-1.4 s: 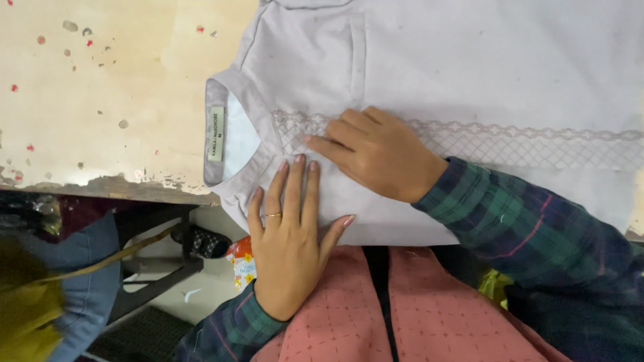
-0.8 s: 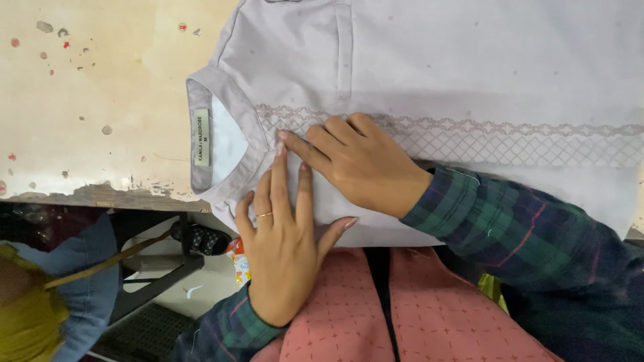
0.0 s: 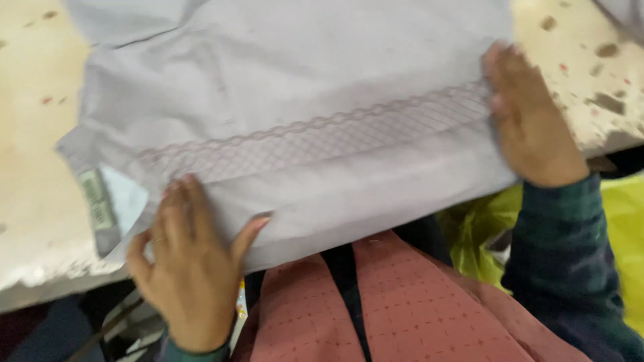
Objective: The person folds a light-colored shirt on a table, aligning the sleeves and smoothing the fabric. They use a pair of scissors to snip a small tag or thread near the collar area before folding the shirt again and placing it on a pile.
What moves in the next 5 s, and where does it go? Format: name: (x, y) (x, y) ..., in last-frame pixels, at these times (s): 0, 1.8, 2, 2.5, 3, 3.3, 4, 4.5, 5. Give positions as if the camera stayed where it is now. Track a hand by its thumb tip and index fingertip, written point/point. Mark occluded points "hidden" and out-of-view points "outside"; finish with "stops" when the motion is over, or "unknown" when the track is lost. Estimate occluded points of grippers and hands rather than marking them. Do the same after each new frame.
light grey embroidered shirt: (312, 121) (311, 116) (300, 106) (369, 58) (371, 29) (371, 34) (372, 39) (373, 37) (380, 27)
green-handled thread snips: hidden hidden hidden (352, 133) (364, 118) (363, 118) (361, 119) (373, 119) (384, 104)
left hand: (273, 214)/(183, 175) (165, 204)/(128, 237) (202, 149)/(205, 164) (311, 45)/(318, 63) (331, 53)/(340, 63) (330, 58)/(340, 67) (330, 61)/(336, 73) (330, 57)/(336, 74) (335, 51)/(317, 91)
right hand: (496, 101)/(490, 52) outside outside (332, 142)/(311, 135) (354, 126)/(341, 112) (353, 126)/(342, 112) (352, 128)/(340, 112) (357, 122)/(350, 116) (364, 103)/(358, 105)

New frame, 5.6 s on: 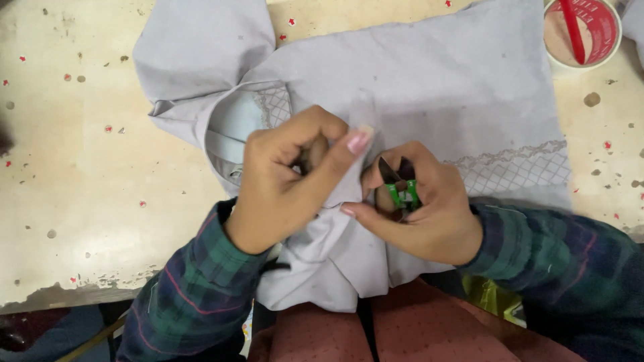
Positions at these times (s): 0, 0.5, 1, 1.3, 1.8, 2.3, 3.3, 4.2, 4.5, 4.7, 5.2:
light grey embroidered shirt: (402, 126) (392, 138) (391, 140) (391, 140) stops
green-handled thread snips: (402, 191) (386, 218) (375, 209) (375, 205) (372, 207) (373, 206) (367, 207) (389, 209) stops
left hand: (362, 139)/(344, 165) (352, 134)/(333, 163) (355, 139)/(341, 166) (354, 139)/(345, 163) (357, 140)/(346, 167) (363, 143)/(355, 169) (366, 143)/(348, 171) (361, 147)/(345, 173) (361, 147)/(345, 173) (360, 147)/(344, 173) (366, 152)/(351, 175)
right hand: (347, 205)/(380, 180) (376, 223)/(356, 209) (371, 218)/(355, 199) (372, 216)/(357, 196) (371, 217)/(355, 195) (372, 215)/(359, 201) (372, 213)/(366, 198) (380, 211)/(363, 203) (379, 212)/(363, 201) (380, 212)/(362, 199) (381, 212)/(367, 205)

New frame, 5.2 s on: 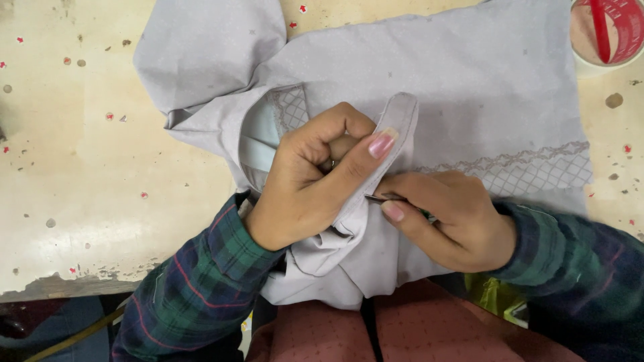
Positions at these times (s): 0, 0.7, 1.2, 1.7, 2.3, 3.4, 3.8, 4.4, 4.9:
light grey embroidered shirt: (415, 136) (423, 133) (422, 132) (422, 133) (420, 136) (416, 135) (417, 137) (418, 142) (400, 150)
green-handled thread snips: (401, 201) (430, 188) (425, 185) (427, 188) (431, 227) (406, 189) (417, 193) (396, 208) (367, 267)
left hand: (385, 143)/(366, 167) (382, 144)/(381, 159) (379, 142)/(380, 156) (384, 148)/(386, 158) (381, 137)/(375, 153) (381, 144)/(381, 158) (385, 147)/(383, 161) (390, 153)/(376, 173) (365, 132)/(350, 148)
right hand: (393, 207)/(379, 199) (416, 190)/(401, 175) (410, 188)/(398, 171) (411, 189)/(400, 175) (400, 217)/(380, 203) (403, 195)/(391, 183) (404, 196)/(389, 180) (400, 202)/(387, 186) (364, 248)/(362, 244)

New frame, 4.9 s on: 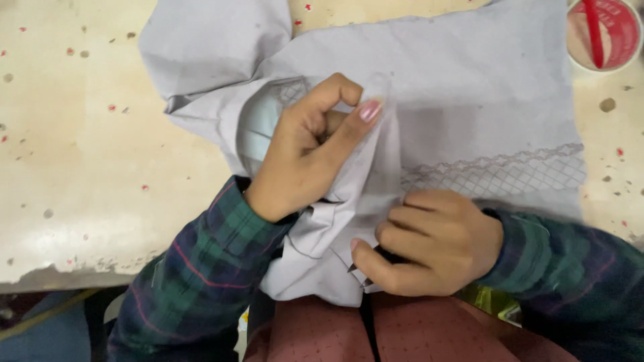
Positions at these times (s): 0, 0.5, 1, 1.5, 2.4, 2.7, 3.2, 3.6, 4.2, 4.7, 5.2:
light grey embroidered shirt: (415, 136) (436, 116) (433, 123) (430, 123) (431, 128) (425, 131) (430, 127) (430, 128) (429, 124) (432, 124) (428, 133)
green-handled thread snips: (374, 255) (463, 171) (449, 196) (436, 182) (434, 209) (430, 241) (434, 181) (429, 181) (454, 160) (449, 184) (423, 200)
left hand: (381, 117)/(365, 133) (399, 130)/(389, 147) (405, 135)/(397, 152) (404, 136)/(394, 152) (402, 134)/(391, 148) (395, 131)/(381, 148) (397, 134)/(388, 151) (397, 134)/(390, 151) (399, 137)/(392, 153) (405, 144)/(398, 158) (402, 140)/(394, 156)
right hand: (371, 237)/(370, 233) (404, 166)/(418, 150) (387, 184)/(402, 171) (420, 165)/(415, 181) (398, 215)/(404, 212) (400, 246)/(396, 241) (420, 181)/(411, 177) (416, 180)/(403, 171) (445, 166)/(423, 166) (412, 172)/(420, 178) (412, 203)/(404, 200)

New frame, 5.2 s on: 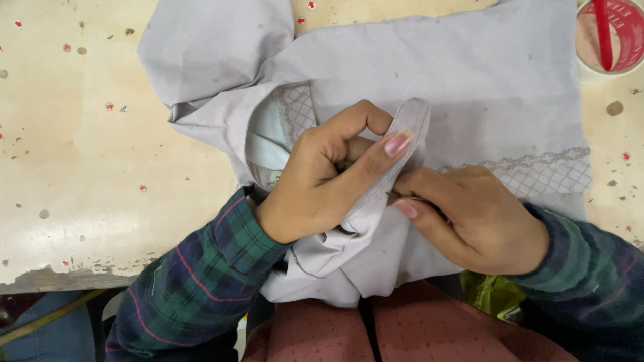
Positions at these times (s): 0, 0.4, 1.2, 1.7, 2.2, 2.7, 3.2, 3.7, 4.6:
green-handled thread snips: (421, 202) (419, 196) (418, 197) (427, 229) (447, 211) (429, 239) (440, 189) (431, 187) (434, 186)
right hand: (409, 206)/(401, 203) (407, 201)/(398, 191) (404, 201)/(398, 194) (401, 223)/(395, 221) (395, 189)/(402, 186) (418, 230)/(404, 236) (386, 194)/(400, 184) (402, 177)/(404, 181) (388, 181)/(397, 178)

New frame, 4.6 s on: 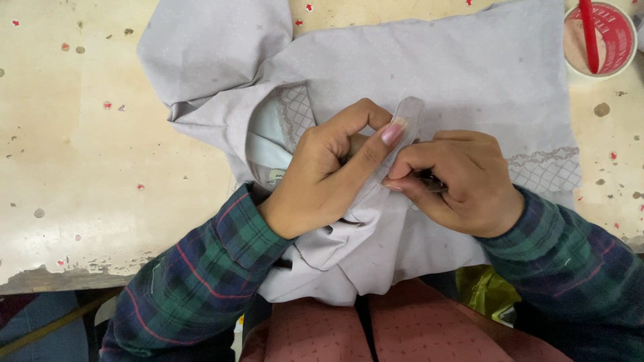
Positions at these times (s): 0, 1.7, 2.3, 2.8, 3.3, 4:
light grey embroidered shirt: (421, 129) (356, 187) (321, 156) (325, 179) (271, 4) (274, 82)
green-handled thread snips: (433, 181) hidden outside stops
left hand: (395, 132)/(391, 154) (203, 264)/(163, 245) (204, 294)/(196, 309) (51, 272)/(62, 296) outside (369, 256)/(373, 183)

